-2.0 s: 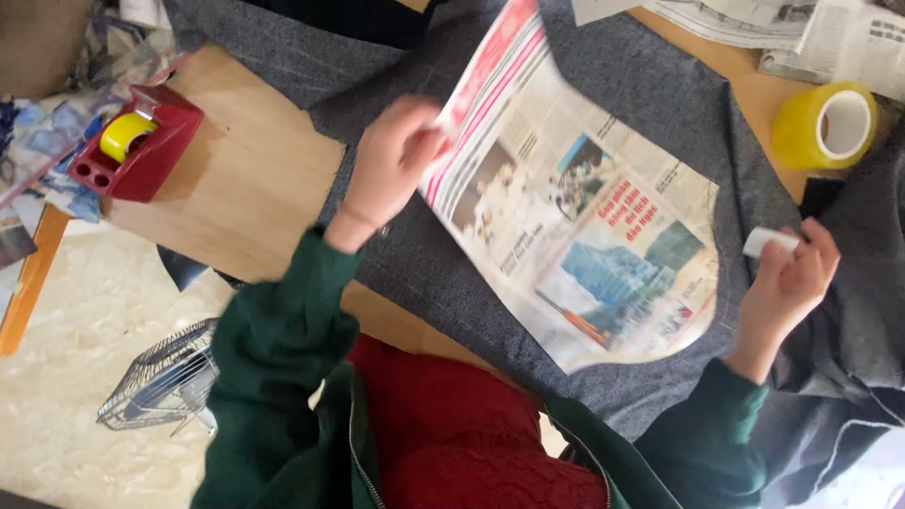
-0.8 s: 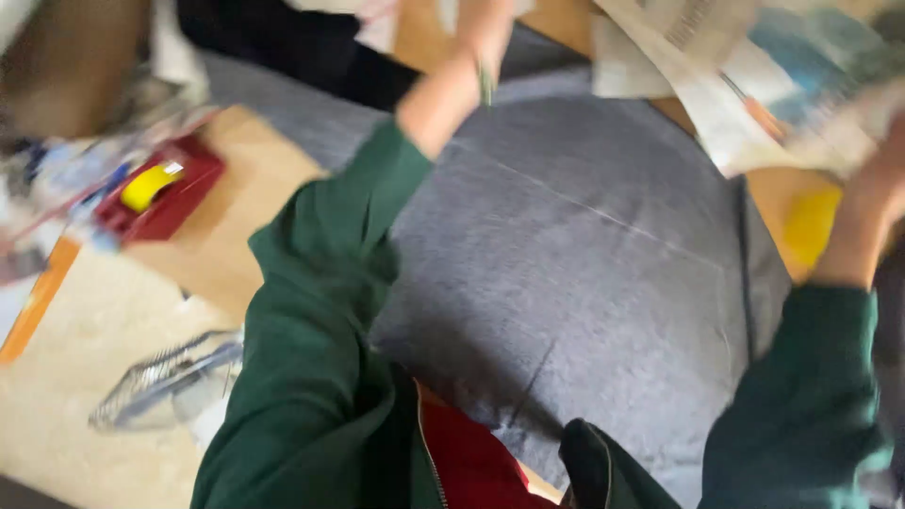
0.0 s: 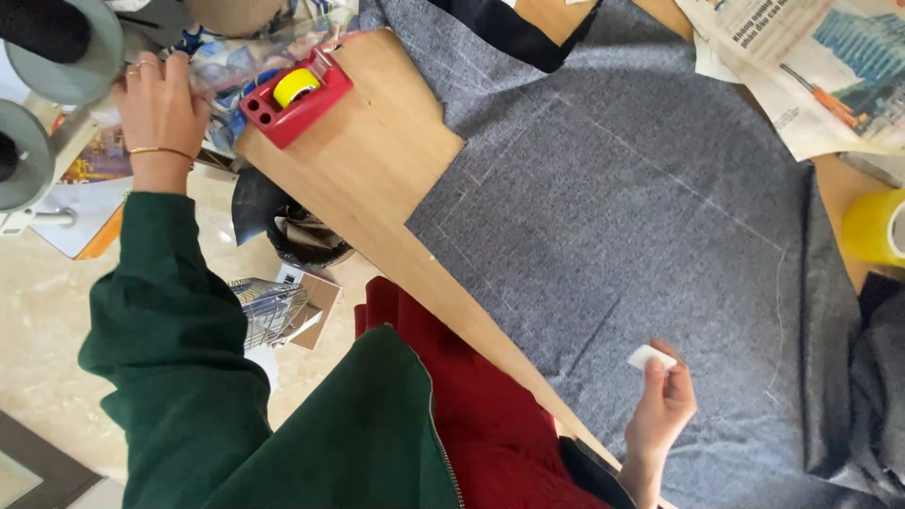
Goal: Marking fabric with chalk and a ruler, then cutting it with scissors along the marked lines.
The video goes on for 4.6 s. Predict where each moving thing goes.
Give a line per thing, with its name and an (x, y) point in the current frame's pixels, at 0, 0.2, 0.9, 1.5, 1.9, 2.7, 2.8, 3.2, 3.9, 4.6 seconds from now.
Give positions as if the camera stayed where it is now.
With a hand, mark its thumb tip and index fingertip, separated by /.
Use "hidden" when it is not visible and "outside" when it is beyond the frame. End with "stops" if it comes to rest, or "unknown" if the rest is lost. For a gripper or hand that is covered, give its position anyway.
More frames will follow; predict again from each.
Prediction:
white tailor's chalk: (651, 359) (610, 357) (543, 331) (542, 386) (633, 392) (661, 409) (665, 411) (676, 456) (646, 437) (705, 458)
clear ruler with red edge: (219, 82) (202, 78) (145, 259) (547, 255) (576, 233) (578, 322) (582, 320) (543, 283) (587, 356) (600, 344)
left hand: (188, 93)/(176, 60) (159, 107)/(148, 90) (81, 433)/(65, 437) (473, 329)/(474, 315) (619, 438)/(619, 422) (483, 265)/(467, 232) (480, 266)/(463, 236) (596, 343)/(603, 342) (543, 362)/(556, 321) (492, 280)/(471, 237)
right hand: (655, 360)/(651, 350) (614, 359)/(607, 357) (546, 332)/(537, 325) (545, 392)/(537, 378) (639, 396)/(644, 401) (664, 402)/(658, 413) (667, 403)/(661, 416) (678, 454)/(655, 456) (645, 436)/(649, 435) (709, 460)/(706, 466)

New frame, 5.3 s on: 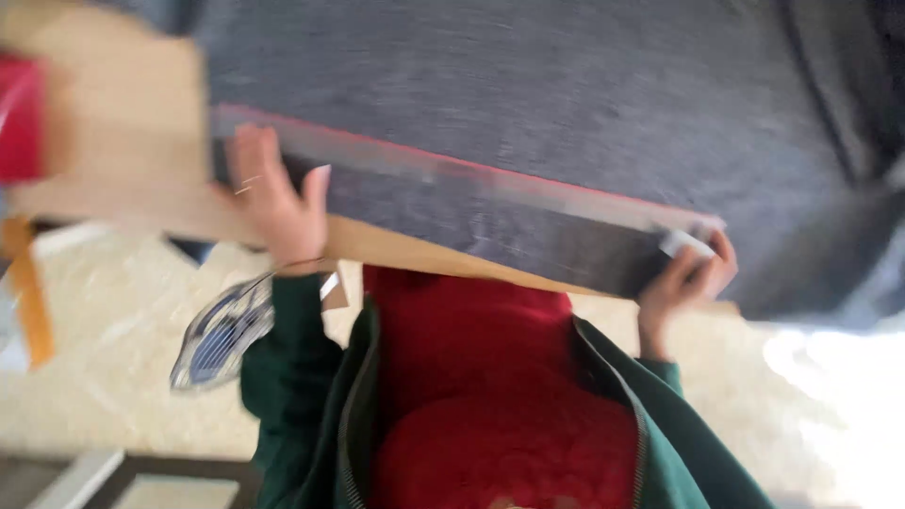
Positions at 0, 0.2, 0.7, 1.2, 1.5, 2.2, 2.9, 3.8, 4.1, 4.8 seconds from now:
white tailor's chalk: (686, 246) (697, 245) (701, 245) (490, 149) (243, 93) (526, 170) (678, 206) (754, 232) (725, 231) (746, 206)
clear ruler with red edge: (470, 181) (470, 174) (483, 176) (454, 170) (396, 165) (434, 175) (445, 172) (479, 183) (469, 185) (465, 154)
left hand: (321, 165)/(268, 134) (325, 167)/(270, 131) (331, 164)/(278, 130) (343, 140)/(274, 132) (361, 143)/(276, 133) (377, 151)/(297, 143) (582, 250)/(573, 204) (496, 179)/(491, 158) (259, 152)/(214, 137) (239, 119)/(214, 117)
right hand: (697, 251)/(698, 246) (707, 248)/(697, 245) (709, 247)/(699, 245) (499, 158)/(501, 146) (245, 93)/(226, 77) (531, 179)/(509, 164) (695, 195)/(685, 205) (770, 231)/(768, 244) (740, 235)/(737, 264) (755, 212)/(747, 224)

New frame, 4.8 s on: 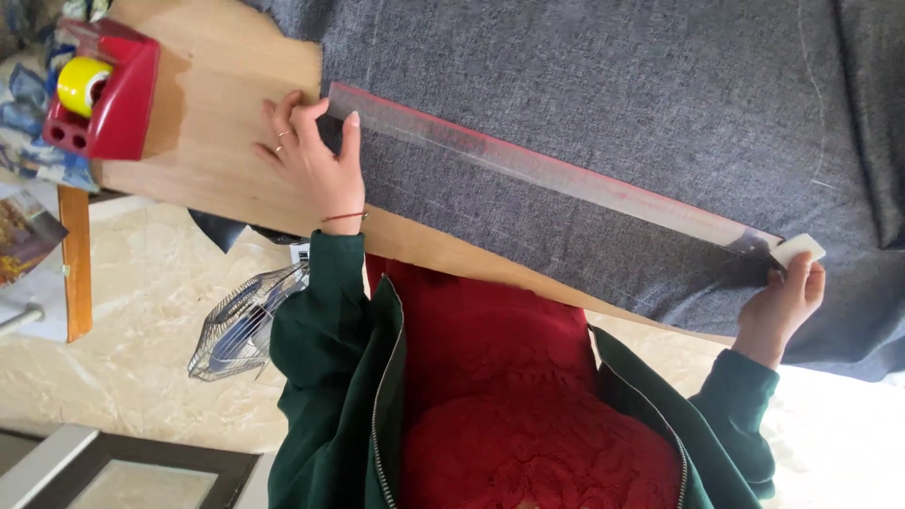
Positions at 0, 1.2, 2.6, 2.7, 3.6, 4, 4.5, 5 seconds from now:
white tailor's chalk: (797, 252) (812, 263) (649, 175) (616, 168) (757, 226) (845, 274) (814, 248) (804, 261)
clear ruler with red edge: (554, 174) (590, 183) (523, 167) (510, 161) (572, 181) stops
left hand: (352, 115)/(329, 110) (395, 125)/(366, 116) (571, 214)/(555, 182) (633, 257)/(632, 212) (705, 282)/(722, 241) (677, 234)/(688, 213) (666, 273)/(689, 231) (617, 245)/(599, 188)
right hand: (806, 258)/(797, 268) (821, 268)/(808, 282) (651, 174)/(643, 166) (621, 165)/(613, 158) (770, 218)/(763, 226) (851, 278)/(862, 262) (833, 249)/(827, 250) (823, 262)/(811, 260)

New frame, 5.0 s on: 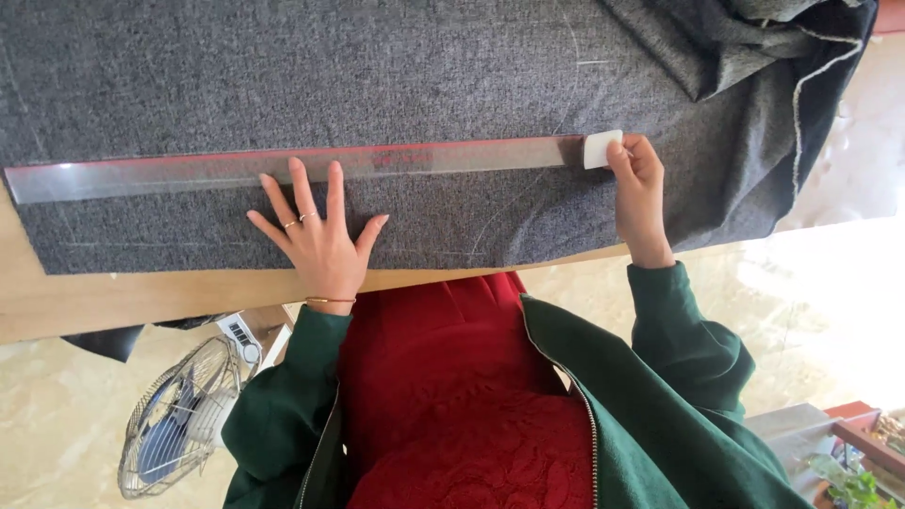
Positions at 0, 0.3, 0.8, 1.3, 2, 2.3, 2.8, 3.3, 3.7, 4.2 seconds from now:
white tailor's chalk: (602, 148) (606, 148) (531, 131) (383, 141) (510, 136) (653, 117) (490, 225) (232, 326) (148, 276) outside
clear ruler with red edge: (304, 165) (318, 163) (294, 170) (252, 172) (324, 168) (329, 168) (315, 190) outside outside (11, 170)
left hand: (389, 212)/(336, 163) (389, 213)/(338, 166) (403, 199)/(349, 168) (465, 213)/(429, 161) (535, 202)/(512, 154) (522, 187)/(507, 151) (411, 192)/(401, 177) outside outside (16, 158)/outside
right hand: (616, 142)/(609, 145) (618, 145)/(613, 145) (547, 127)/(546, 126) (389, 146)/(373, 137) (515, 135)/(507, 131) (653, 121)/(641, 107) (484, 224)/(497, 219) (238, 320)/(248, 306) (154, 263)/(152, 260) outside

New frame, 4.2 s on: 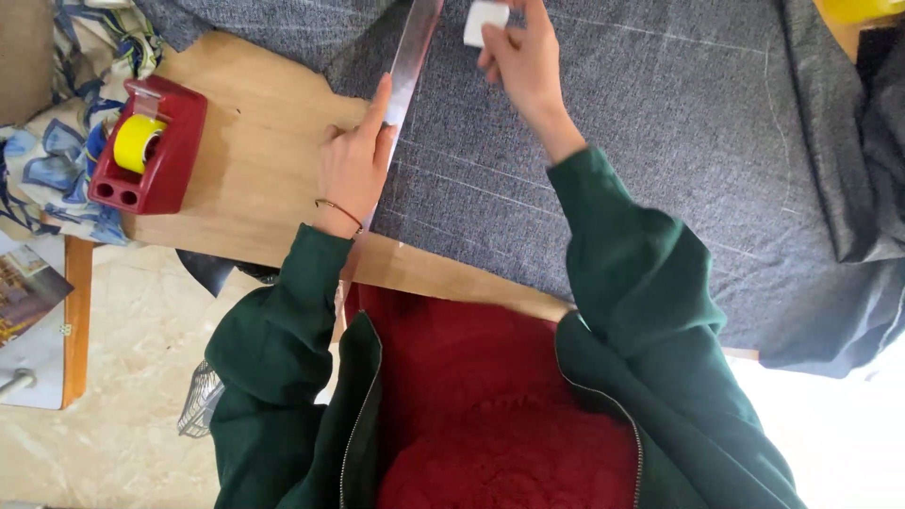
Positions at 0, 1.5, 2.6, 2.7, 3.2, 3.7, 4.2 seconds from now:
white tailor's chalk: (485, 23) (441, 49) (458, 194) (439, 175) (408, 167) (392, 270) (483, 317)
clear ruler with red edge: (389, 134) (387, 186) (366, 196) (373, 198) (371, 203) (377, 200) (127, 247)
left hand: (391, 126)/(388, 83) (398, 131)/(383, 87) (363, 236)/(346, 199) (369, 233)/(357, 199) (371, 232)/(358, 200) (373, 233)/(362, 197) (284, 291)/(243, 262)
right hand: (490, 29)/(493, 26) (453, 50)/(442, 40) (462, 196)/(462, 189) (443, 180)/(442, 165) (410, 162)/(407, 149) (400, 258)/(386, 245) (483, 319)/(481, 312)

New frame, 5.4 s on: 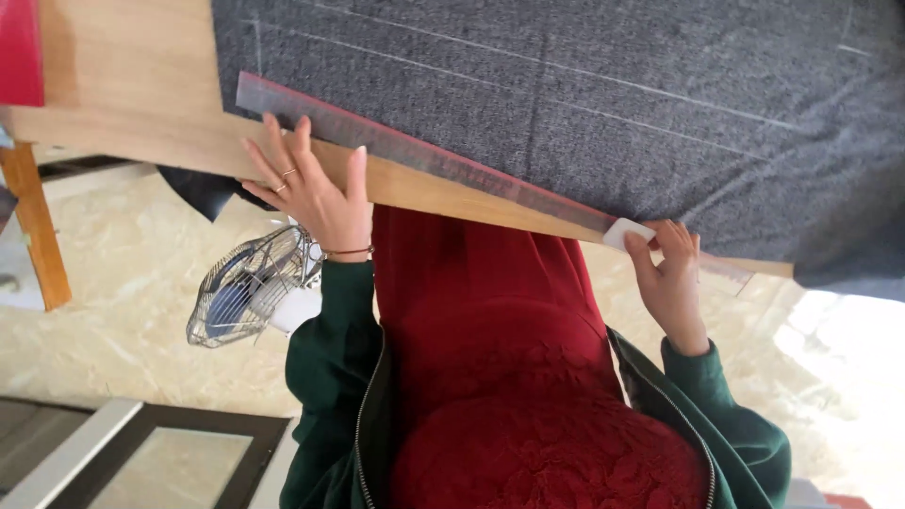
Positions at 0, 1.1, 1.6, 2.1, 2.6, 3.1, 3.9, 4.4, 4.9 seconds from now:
white tailor's chalk: (628, 235) (466, 138) (262, 84) (532, 161) (561, 139) (602, 170) (461, 146) (674, 204) (650, 200)
clear ruler with red edge: (488, 180) (452, 169) (421, 158) (448, 168) (443, 165) (453, 168) (444, 167) (466, 171) (459, 170)
left hand: (367, 149)/(304, 117) (384, 137)/(298, 109) (412, 142)/(299, 110) (412, 137)/(315, 114) (522, 254)/(519, 191) (522, 250)/(514, 196) (525, 249)/(516, 195) (534, 247)/(524, 194) (554, 274)/(576, 226)
right hand: (629, 233)/(637, 241) (476, 150)/(477, 132) (279, 89)/(242, 69) (534, 171)/(507, 145) (565, 145)/(552, 110) (607, 176)/(599, 141) (475, 147)/(453, 129) (680, 210)/(660, 185) (654, 202)/(645, 181)

